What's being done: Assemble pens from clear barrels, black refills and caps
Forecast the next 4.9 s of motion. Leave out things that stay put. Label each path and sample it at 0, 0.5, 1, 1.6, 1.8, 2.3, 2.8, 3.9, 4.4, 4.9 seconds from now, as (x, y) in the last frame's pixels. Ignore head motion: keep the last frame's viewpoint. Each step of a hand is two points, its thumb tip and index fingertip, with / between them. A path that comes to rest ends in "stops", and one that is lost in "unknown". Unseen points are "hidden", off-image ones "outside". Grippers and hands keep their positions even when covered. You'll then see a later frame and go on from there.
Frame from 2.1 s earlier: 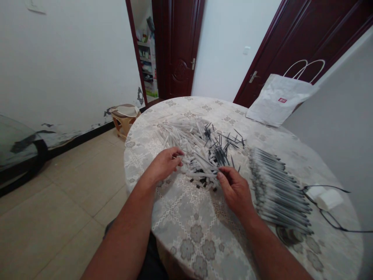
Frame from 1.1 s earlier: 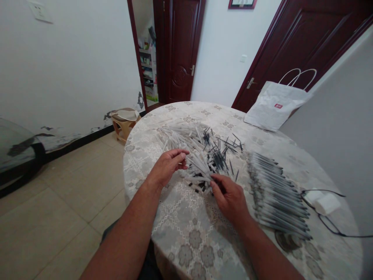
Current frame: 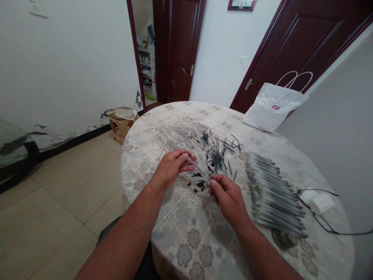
clear pen with black refill: (200, 170) (206, 169) (265, 166) (265, 158) (267, 157) hidden hidden hidden hidden hidden
clear pen barrel: hidden hidden hidden hidden (195, 172) (197, 165) (189, 156) (178, 148) (179, 149) (190, 158)
black pen refill: hidden hidden hidden hidden hidden hidden (224, 171) (212, 167) (210, 167) (209, 170)
left hand: (191, 154)/(191, 155) (199, 160)/(198, 160) (199, 169)/(198, 165) (189, 178)/(193, 173) (190, 178)/(193, 177) (193, 167)/(196, 163) (190, 160)/(190, 152) (174, 143)/(175, 147) (175, 143)/(177, 147) (190, 155)/(189, 157)
right hand: (211, 181)/(208, 182) (214, 179)/(210, 178) (265, 171)/(260, 169) (274, 167)/(268, 165) (261, 167)/(256, 165) (223, 180)/(223, 177) (224, 179)/(224, 175) (228, 178)/(225, 176) (228, 178)/(225, 177) (220, 179)/(219, 177)

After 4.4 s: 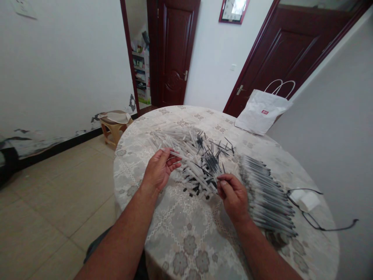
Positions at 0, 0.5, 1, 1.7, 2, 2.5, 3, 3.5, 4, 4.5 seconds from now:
clear pen barrel: (174, 153) (185, 163) (196, 176) (180, 156) (181, 161) (189, 166) (192, 170) (194, 171) stops
black pen refill: (205, 170) (203, 174) (206, 187) hidden hidden hidden hidden hidden hidden hidden
small black end cap: hidden hidden hidden hidden (208, 197) (207, 188) (208, 179) (208, 180) (211, 182) (211, 181)
left hand: (170, 148)/(172, 152) (185, 160)/(184, 161) (199, 172)/(199, 174) (176, 153)/(177, 156) (180, 155)/(180, 158) (192, 163)/(189, 164) (200, 171)/(197, 170) (204, 174)/(199, 173) (206, 176)/(201, 175) (206, 177)/(202, 176)
right hand: (222, 181)/(219, 180) (215, 183)/(213, 180) (208, 190)/(210, 189) (211, 194)/(209, 193) (212, 199)/(209, 200) (208, 191)/(208, 190) (209, 183)/(210, 180) (209, 183)/(210, 180) (215, 180)/(211, 186) (216, 182)/(211, 191)

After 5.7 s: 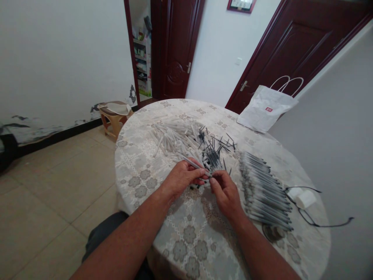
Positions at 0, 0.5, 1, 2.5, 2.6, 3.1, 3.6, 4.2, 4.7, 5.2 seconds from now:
clear pen cap: hidden hidden hidden (178, 159) (177, 158) (181, 158) (184, 158) (185, 158) stops
left hand: (207, 171)/(203, 171) (207, 172)/(203, 171) (207, 171)/(203, 171) (180, 158)/(182, 158) (179, 155)/(181, 156) (182, 154)/(184, 155) (183, 159)/(185, 157) (184, 156)/(186, 153) (184, 154)/(180, 153) (188, 155)/(184, 154)

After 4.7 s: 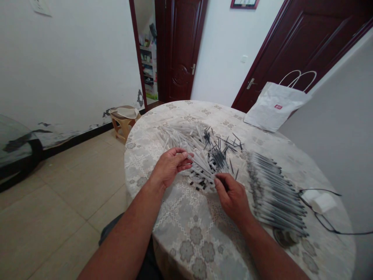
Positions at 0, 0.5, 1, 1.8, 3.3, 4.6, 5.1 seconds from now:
clear pen barrel: (204, 170) (203, 169) (201, 168) (269, 157) hidden hidden hidden
clear pen barrel: hidden hidden hidden hidden (203, 172) (176, 147) (177, 147)
black pen refill: hidden hidden hidden hidden (223, 171) (207, 164) (206, 166)
left hand: (189, 155)/(185, 154) (193, 155)/(189, 155) (193, 155)/(190, 154) (193, 155)/(188, 154) (197, 174)/(198, 172) (174, 143)/(174, 143) (177, 145)/(176, 144)
right hand: (217, 181)/(214, 179) (216, 182)/(213, 181) (212, 177)/(212, 182) (276, 162)/(273, 163) (223, 179)/(224, 181) (221, 178)/(218, 178) (220, 178)/(218, 177)

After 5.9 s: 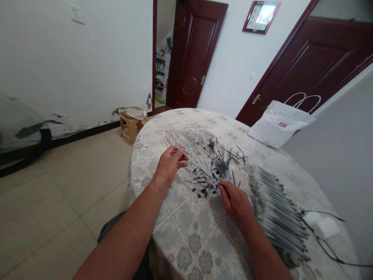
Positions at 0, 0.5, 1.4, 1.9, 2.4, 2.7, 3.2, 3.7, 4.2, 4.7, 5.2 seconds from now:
clear pen barrel: (186, 156) (205, 175) (191, 156) (191, 161) (190, 160) (195, 165) (203, 168) stops
black pen refill: (207, 176) (212, 185) hidden hidden hidden hidden hidden hidden hidden hidden hidden
small black end cap: hidden hidden (200, 195) (200, 195) (197, 196) (207, 185) (217, 179) (215, 179) (216, 178) stops
left hand: (186, 149)/(183, 150) (207, 171)/(206, 171) (187, 153)/(188, 155) (192, 154)/(189, 158) (194, 156)/(191, 159) (199, 160)/(195, 162) (210, 171)/(205, 169) (209, 171)/(204, 169) (211, 173)/(205, 171) stops
right hand: (221, 188)/(217, 186) (216, 191)/(212, 181) (216, 189)/(212, 185) (205, 197)/(205, 196) (201, 200)/(200, 201) (209, 190)/(208, 188) (218, 184)/(218, 180) (217, 184)/(216, 181) (218, 183)/(217, 180) stops

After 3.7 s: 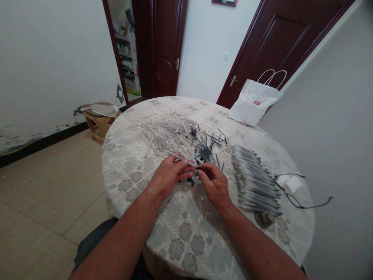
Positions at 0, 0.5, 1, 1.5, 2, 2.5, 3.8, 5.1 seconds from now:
left hand: (190, 161)/(185, 159) (192, 163)/(187, 161) (193, 162)/(187, 163) (194, 164)/(188, 163) (195, 166)/(190, 165) (195, 166)/(189, 166) (195, 166)/(193, 167) (170, 175)/(171, 174)
right hand: (200, 172)/(199, 169) (201, 171)/(200, 168) (202, 172)/(202, 169) (203, 171)/(201, 168) (203, 172)/(201, 172) (202, 173)/(201, 174) (201, 174)/(202, 187) unknown

